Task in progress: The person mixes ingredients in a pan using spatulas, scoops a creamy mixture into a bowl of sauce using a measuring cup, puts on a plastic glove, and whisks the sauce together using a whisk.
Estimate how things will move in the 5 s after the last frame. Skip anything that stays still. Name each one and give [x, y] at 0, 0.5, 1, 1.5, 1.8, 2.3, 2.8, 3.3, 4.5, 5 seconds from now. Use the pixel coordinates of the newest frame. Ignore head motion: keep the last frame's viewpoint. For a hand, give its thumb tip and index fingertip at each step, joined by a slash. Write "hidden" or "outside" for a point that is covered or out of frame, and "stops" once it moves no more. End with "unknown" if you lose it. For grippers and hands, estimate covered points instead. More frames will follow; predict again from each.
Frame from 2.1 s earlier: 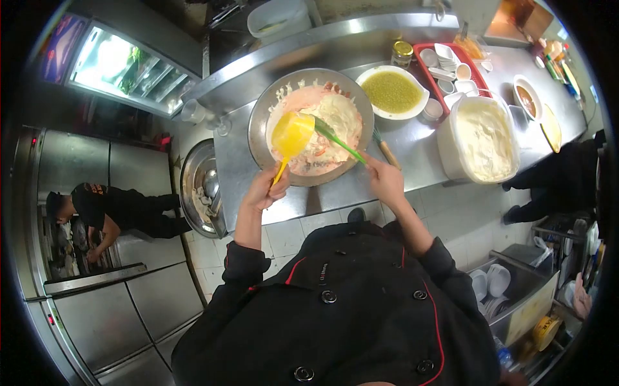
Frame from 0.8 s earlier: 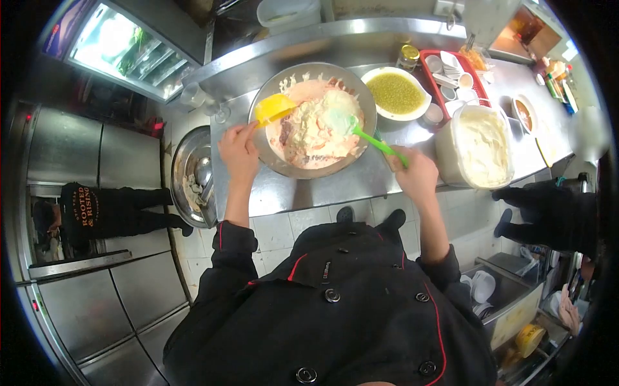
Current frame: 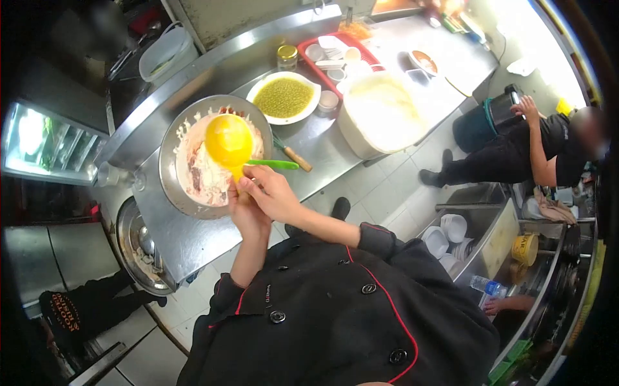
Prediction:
yellow measuring cup: [229, 143] [385, 81] [390, 92] [387, 101] [384, 103] [390, 111] [402, 99] [406, 98] [437, 60] [442, 51]
left hand: [242, 182]/[241, 173] [347, 171]/[348, 161] [361, 126]/[361, 129] [357, 123]/[360, 125] [353, 124]/[359, 129] [351, 129]/[360, 132] [359, 140]/[357, 134] [352, 161]/[346, 154] [350, 174]/[336, 171] [353, 172]/[333, 174]
right hand: [250, 179]/[248, 171] [408, 102]/[406, 98] [412, 106]/[412, 103] [389, 113]/[390, 117] [392, 114]/[395, 125] [411, 119]/[412, 130] [421, 107]/[421, 120] [424, 103]/[426, 116] [447, 74]/[446, 65] [447, 68]/[447, 64]

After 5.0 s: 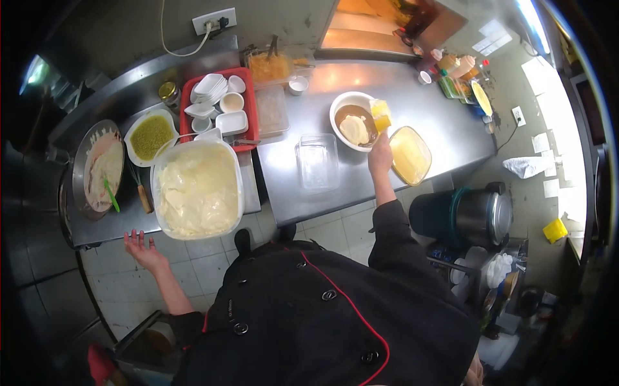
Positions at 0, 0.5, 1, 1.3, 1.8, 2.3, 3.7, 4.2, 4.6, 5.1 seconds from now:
yellow measuring cup: [380, 116] [380, 117] [381, 118] [392, 111] [381, 112] [200, 179] [202, 173] [210, 173] [264, 135] [372, 125]
left hand: [127, 241]/[127, 233] [128, 235]/[129, 226] [127, 237]/[128, 228] [129, 234]/[129, 226] [136, 229]/[140, 218] [152, 234]/[152, 222] [129, 237]/[140, 217] [128, 235]/[140, 215] [131, 233]/[142, 215] [132, 232]/[144, 216]
right hand: [377, 142]/[380, 137] [381, 136]/[383, 132] [379, 137]/[384, 132] [379, 135]/[383, 131] [387, 134]/[381, 131] [213, 187]/[219, 186] [220, 179]/[223, 194] [228, 180]/[231, 193] [288, 151]/[283, 164] [379, 148]/[382, 135]

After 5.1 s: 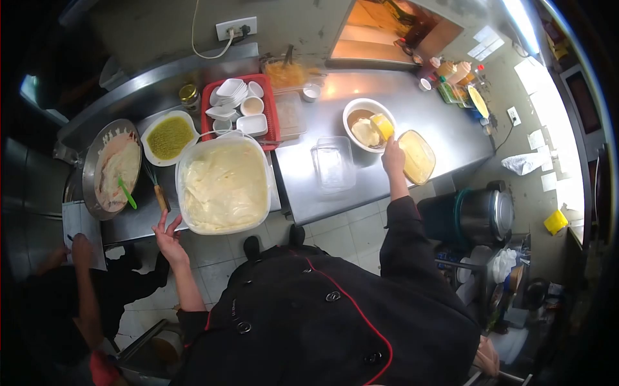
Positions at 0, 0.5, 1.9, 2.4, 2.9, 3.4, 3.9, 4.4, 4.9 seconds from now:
yellow measuring cup: [382, 127] [386, 121] [394, 124] [259, 95] [102, 199] [110, 204] stops
left hand: [154, 227]/[165, 211] [155, 230]/[165, 214] [155, 237]/[165, 216] [141, 266]/[148, 246] [140, 294]/[145, 277] [137, 256]/[147, 246] [136, 206]/[147, 197] [143, 228]/[152, 218] [157, 225]/[165, 216]
right hand: [390, 148]/[392, 137] [387, 149]/[389, 137] [396, 136]/[392, 136] [285, 116]/[279, 126] [102, 216]/[106, 210] [162, 231]/[157, 224] [406, 194]/[402, 197] [425, 185]/[422, 184] [422, 187]/[421, 183]

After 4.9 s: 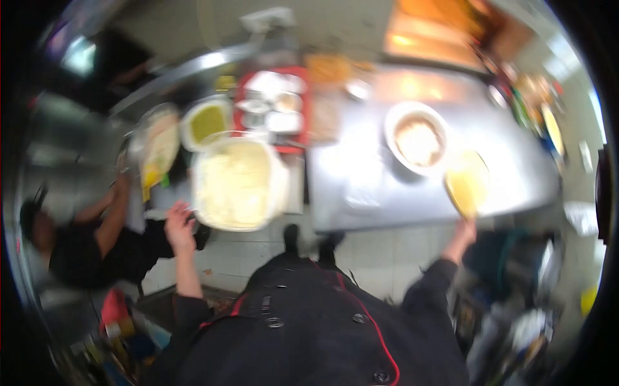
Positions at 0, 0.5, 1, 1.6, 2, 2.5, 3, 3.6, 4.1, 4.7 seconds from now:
large white plastic tub of creamy mixture: [238, 184] [238, 184] [238, 184] [238, 184] [238, 184] [238, 184] [237, 182] [245, 172] [199, 257] [188, 290]
yellow tub lid: [467, 183] [469, 202] [324, 146] [183, 209] [205, 199] [218, 190] [230, 183] [245, 169] [194, 251] [183, 296]
left hand: [170, 210]/[180, 202] [160, 203]/[174, 195] [146, 184]/[163, 177] [143, 201]/[158, 193] [153, 192]/[170, 187] [192, 193]/[196, 186] [201, 192]/[205, 190] [214, 180]/[216, 182] [168, 271]/[180, 274] [276, 363]/[279, 360]
right hand: [470, 218]/[469, 213] [473, 240]/[470, 233] [383, 214]/[381, 181] [227, 258]/[217, 249] [245, 248]/[237, 238] [248, 240]/[242, 233] [258, 213]/[271, 196] [266, 194]/[266, 188] [209, 256]/[208, 254] [187, 285]/[185, 284]

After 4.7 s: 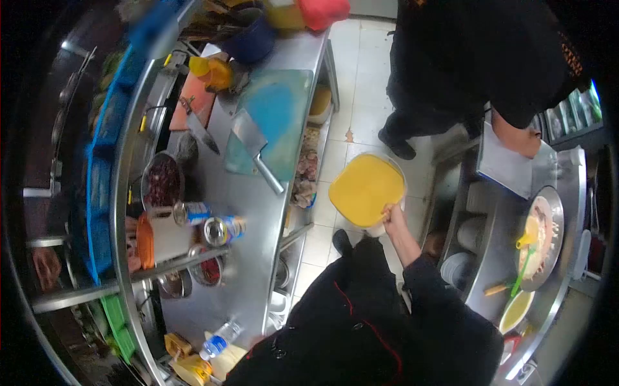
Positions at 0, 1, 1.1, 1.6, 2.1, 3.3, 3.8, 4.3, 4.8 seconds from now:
green whisk with wooden handle: [501, 288] [501, 288] [501, 288] [501, 288] [501, 288] [465, 368] outside outside outside
left hand: [268, 320]/[273, 323] [312, 272]/[317, 277] [314, 270]/[319, 275] [314, 272]/[317, 277] [382, 198]/[389, 195] [476, 320]/[472, 322] outside outside outside
right hand: [386, 209]/[387, 205] [322, 92]/[321, 92] [324, 93]/[323, 93] [354, 134]/[352, 136] [373, 214]/[381, 192] [456, 382]/[458, 371] outside outside outside

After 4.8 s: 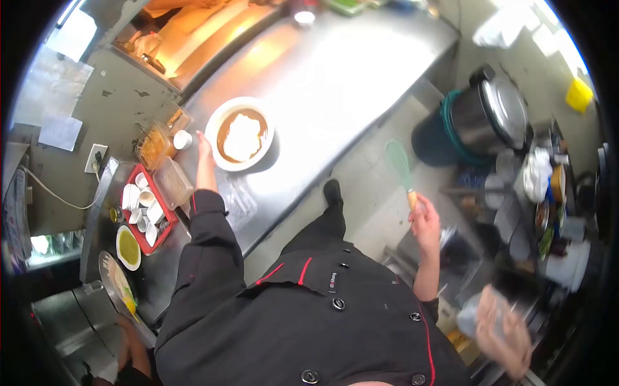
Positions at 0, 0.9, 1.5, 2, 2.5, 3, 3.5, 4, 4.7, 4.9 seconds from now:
green whisk with wooden handle: [405, 179] [307, 76] [304, 83] [305, 70] [313, 55] [306, 59] [309, 73] [310, 78] [305, 90] [305, 91]
white bowl of brown sauce: [240, 134] [299, 108] [302, 103] stops
left hand: [196, 133]/[212, 135] [276, 134]/[285, 139] [287, 137]/[290, 135] [291, 134]/[286, 136] [316, 78]/[308, 75] [314, 80]/[306, 81] [313, 86]/[308, 85] [312, 89]/[310, 88] [290, 111]/[278, 110] [300, 113]/[293, 111]
right hand: [415, 203]/[413, 195] [317, 80]/[316, 80] [314, 78]/[312, 78] [304, 58]/[301, 58] [313, 45]/[313, 46] [307, 50]/[304, 49] [309, 63]/[304, 61] [307, 69]/[307, 65] [315, 76]/[308, 78] [316, 81]/[312, 80]

